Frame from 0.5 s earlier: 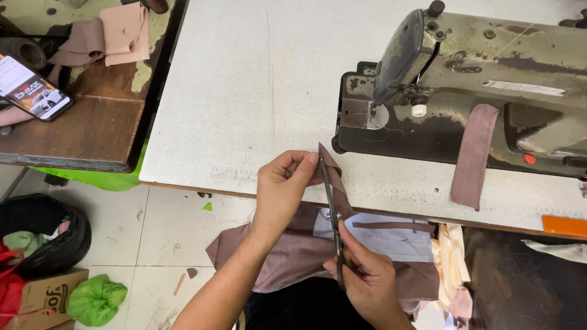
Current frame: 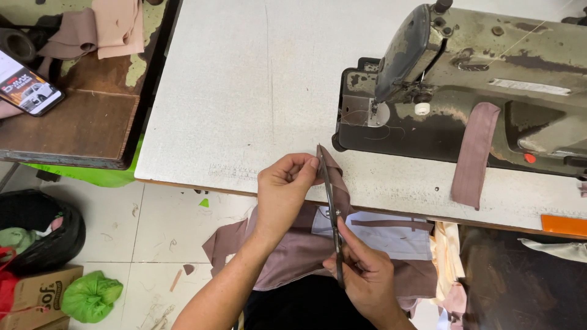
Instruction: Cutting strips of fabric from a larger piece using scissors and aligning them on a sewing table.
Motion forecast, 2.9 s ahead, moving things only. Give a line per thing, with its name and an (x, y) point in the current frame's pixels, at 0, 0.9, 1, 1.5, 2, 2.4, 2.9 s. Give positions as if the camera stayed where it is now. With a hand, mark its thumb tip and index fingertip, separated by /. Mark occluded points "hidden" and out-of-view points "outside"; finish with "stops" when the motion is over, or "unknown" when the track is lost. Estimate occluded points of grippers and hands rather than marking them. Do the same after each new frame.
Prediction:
metal tailor's scissors: (334, 218) (465, 182) (485, 163) (492, 158) stops
small mauve fabric piece: (334, 183) (332, 200) (339, 207) (378, 247) (366, 227) (448, 251) (513, 286)
left hand: (315, 161)/(319, 164) (324, 181)/(328, 180) (378, 239)/(381, 242) (399, 250)/(392, 251) (389, 222)/(386, 227) (421, 251)/(422, 249) (394, 235)/(390, 233)
right hand: (325, 261)/(340, 221) (456, 208)/(471, 183) (471, 191)/(485, 167) (385, 111)/(385, 112) (426, 129)/(436, 127) (449, 246)/(440, 242) (508, 269)/(506, 261)

